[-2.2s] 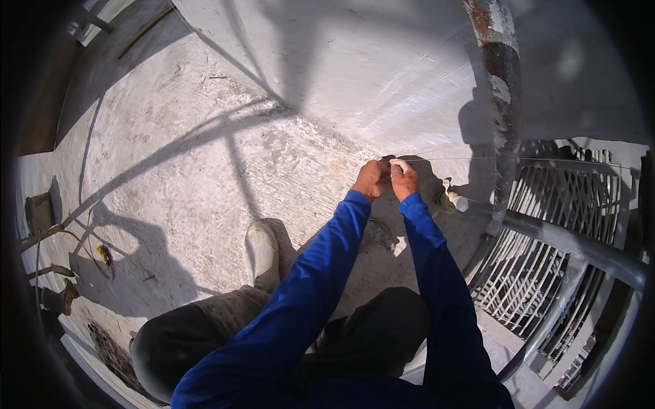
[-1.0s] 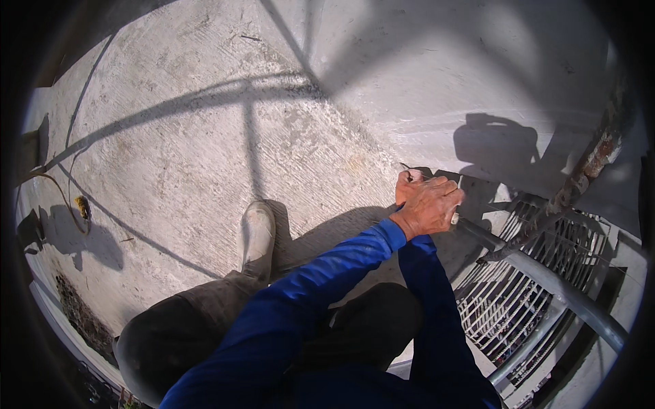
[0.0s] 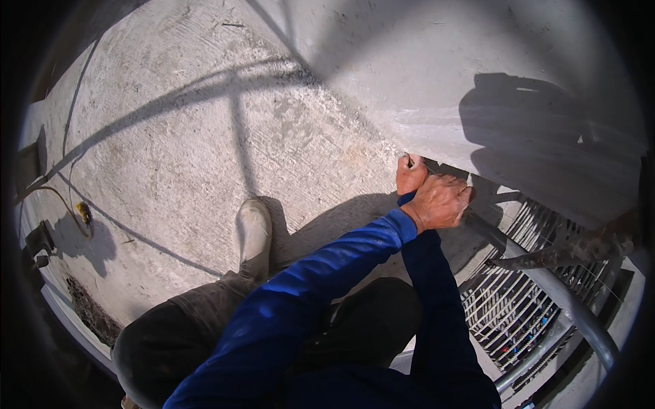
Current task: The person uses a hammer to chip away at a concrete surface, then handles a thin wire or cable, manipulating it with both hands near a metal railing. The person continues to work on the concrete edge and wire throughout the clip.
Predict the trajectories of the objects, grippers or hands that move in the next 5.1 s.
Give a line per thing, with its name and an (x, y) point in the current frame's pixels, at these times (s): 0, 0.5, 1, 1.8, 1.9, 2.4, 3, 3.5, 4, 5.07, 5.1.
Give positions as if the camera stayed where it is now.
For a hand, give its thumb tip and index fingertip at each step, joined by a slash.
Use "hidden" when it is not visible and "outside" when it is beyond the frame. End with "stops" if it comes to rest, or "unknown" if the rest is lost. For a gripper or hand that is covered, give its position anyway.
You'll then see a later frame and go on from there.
thin white string line: (433, 170) (435, 165) (438, 164) (473, 168) (475, 170) (519, 156) (525, 151) (541, 150) (539, 160) (534, 188) (532, 198)
left hand: (461, 206)/(461, 195) (462, 193)/(469, 183) (452, 201)/(468, 171) (425, 209)/(435, 188) (428, 205)/(437, 185) (378, 159)/(380, 146) (394, 162)/(401, 151) (435, 187)/(457, 169) (448, 176)/(455, 163) (471, 199)/(487, 197) (473, 206)/(489, 204)
right hand: (408, 158)/(408, 159) (404, 155)/(405, 157) (402, 153)/(404, 152) (401, 154)/(401, 159) (399, 157)/(401, 162) (391, 153)/(397, 148) (409, 166)/(411, 160) (418, 157)/(425, 145) (428, 159)/(433, 153) (401, 150)/(409, 148) (402, 150)/(409, 148)

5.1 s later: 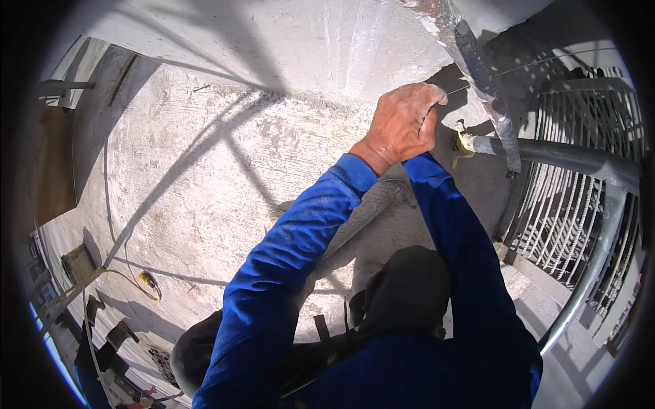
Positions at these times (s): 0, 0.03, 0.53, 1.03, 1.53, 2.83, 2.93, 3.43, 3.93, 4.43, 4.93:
thin white string line: (507, 72) (510, 81) (458, 107) (455, 103) (455, 100) (496, 48) (491, 48) (496, 55) (495, 47) (500, 55) (503, 55)
left hand: (425, 108)/(438, 97) (432, 113)/(444, 102) (451, 125)/(454, 108) (455, 127)/(449, 115) (459, 132)/(455, 121) (324, 153)/(323, 140) (325, 152)/(325, 138) (334, 156)/(335, 141) (334, 158)/(337, 145) (323, 158)/(326, 147) (372, 145)/(374, 130)
right hand: (382, 113)/(389, 108) (383, 112)/(390, 108) (381, 115)/(385, 116) (383, 117)/(388, 118) (380, 118)/(388, 122) (375, 113)/(382, 116) stops

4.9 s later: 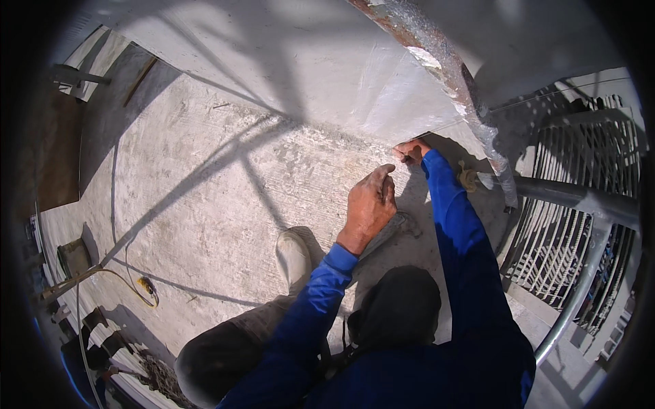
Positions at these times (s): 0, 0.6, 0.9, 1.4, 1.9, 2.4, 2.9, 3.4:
thin white string line: (512, 104) (510, 106) (510, 86) (518, 76) (517, 104) (528, 65) (528, 23) (528, 23)
left hand: (387, 182)/(390, 168) (370, 190)/(372, 178) (395, 186)/(397, 173) (321, 176)/(323, 162) (315, 181)/(317, 171) (334, 142)/(337, 130) (174, 249)/(177, 221) (167, 306)/(171, 284)
right hand: (394, 147)/(392, 153) (389, 148)/(391, 152) (389, 152)/(393, 153) (395, 142)/(394, 145) (394, 150)/(396, 149) (387, 148)/(392, 145) (407, 177)/(414, 167) (372, 209)/(375, 194)

